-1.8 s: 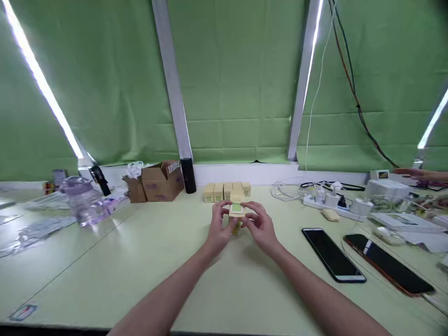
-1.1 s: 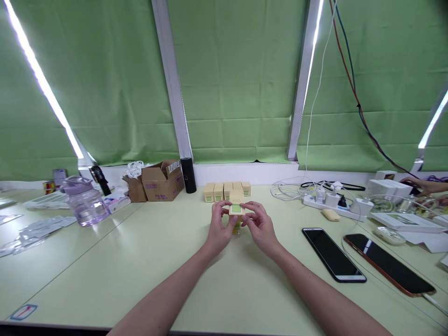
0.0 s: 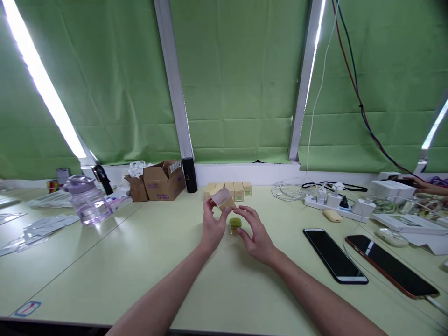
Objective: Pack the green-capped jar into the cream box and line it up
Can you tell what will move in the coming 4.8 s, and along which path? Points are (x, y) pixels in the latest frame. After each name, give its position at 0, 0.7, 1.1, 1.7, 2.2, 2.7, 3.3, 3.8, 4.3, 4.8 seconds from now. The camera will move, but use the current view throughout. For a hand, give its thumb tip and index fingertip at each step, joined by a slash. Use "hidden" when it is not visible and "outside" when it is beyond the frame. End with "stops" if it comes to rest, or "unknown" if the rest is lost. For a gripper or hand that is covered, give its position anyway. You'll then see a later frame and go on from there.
small cream cardboard box: (225, 202) (225, 213) (234, 221) (235, 220) (234, 226) (236, 226) (240, 231) stops
green-capped jar: (235, 226) (241, 224) (250, 219) (250, 220) (249, 219) (250, 219) (245, 206) (245, 211) (241, 217) (240, 223)
left hand: (227, 207)/(216, 199) (225, 216)/(221, 208) (230, 222)/(224, 206) (230, 210)/(229, 206) (229, 212)/(229, 206) (224, 221)/(229, 207) (229, 223)/(234, 209) stops
right hand: (240, 229)/(232, 211) (248, 228)/(242, 217) (257, 224)/(252, 215) (254, 224)/(251, 216) (255, 224)/(251, 216) (255, 223)/(252, 216) (248, 212)/(248, 201) (249, 214)/(246, 204) (249, 221)/(240, 211) (247, 229)/(239, 221)

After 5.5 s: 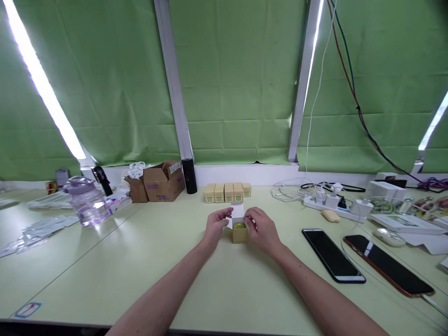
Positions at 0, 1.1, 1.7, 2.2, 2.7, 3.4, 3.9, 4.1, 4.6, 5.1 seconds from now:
left hand: (228, 223)/(233, 210) (236, 221)/(232, 211) (237, 223)/(232, 211) (237, 224)/(231, 211) (237, 223)/(231, 211) (238, 223)/(231, 213) (238, 224)/(233, 219) (237, 224)/(233, 220) (232, 223)/(233, 220) (236, 218)/(234, 218)
right hand: (249, 218)/(245, 223) (250, 218)/(250, 212) (249, 218)/(250, 212) (246, 218)/(248, 213) (243, 220)/(246, 214) (242, 221)/(245, 215) (243, 221)/(245, 216) (247, 218)/(245, 214) (245, 223)/(244, 222) (247, 226)/(244, 227)

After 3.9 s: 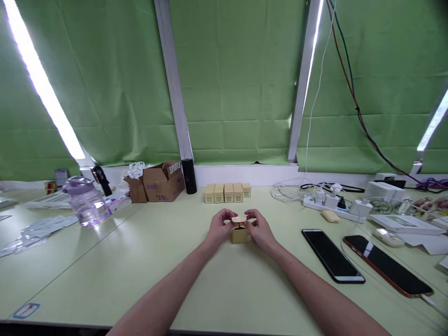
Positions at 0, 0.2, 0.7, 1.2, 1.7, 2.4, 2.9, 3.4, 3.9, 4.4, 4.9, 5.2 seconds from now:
small cream cardboard box: (239, 231) (239, 232) (239, 232) (239, 232) (239, 231) (239, 231) (240, 229) (239, 228) (243, 224) (246, 222) (248, 219) (256, 205)
left hand: (237, 224)/(233, 219) (237, 224)/(233, 221) (232, 223)/(232, 220) (235, 219)/(233, 219) (236, 222)/(233, 219) (236, 226)/(233, 219) (235, 222)/(235, 217) (232, 224)/(234, 213) (230, 225)/(233, 214) (230, 222)/(231, 214) (224, 222)/(226, 214) (226, 224)/(228, 216)
right hand: (243, 221)/(245, 216) (247, 218)/(245, 215) (245, 223)/(244, 222) (247, 226)/(244, 228) (247, 228)/(245, 231) (246, 231)/(246, 234) (251, 229)/(246, 225) (247, 231)/(242, 219) (256, 222)/(250, 212) (258, 228)/(252, 211) (252, 226)/(250, 213) (257, 212)/(259, 200)

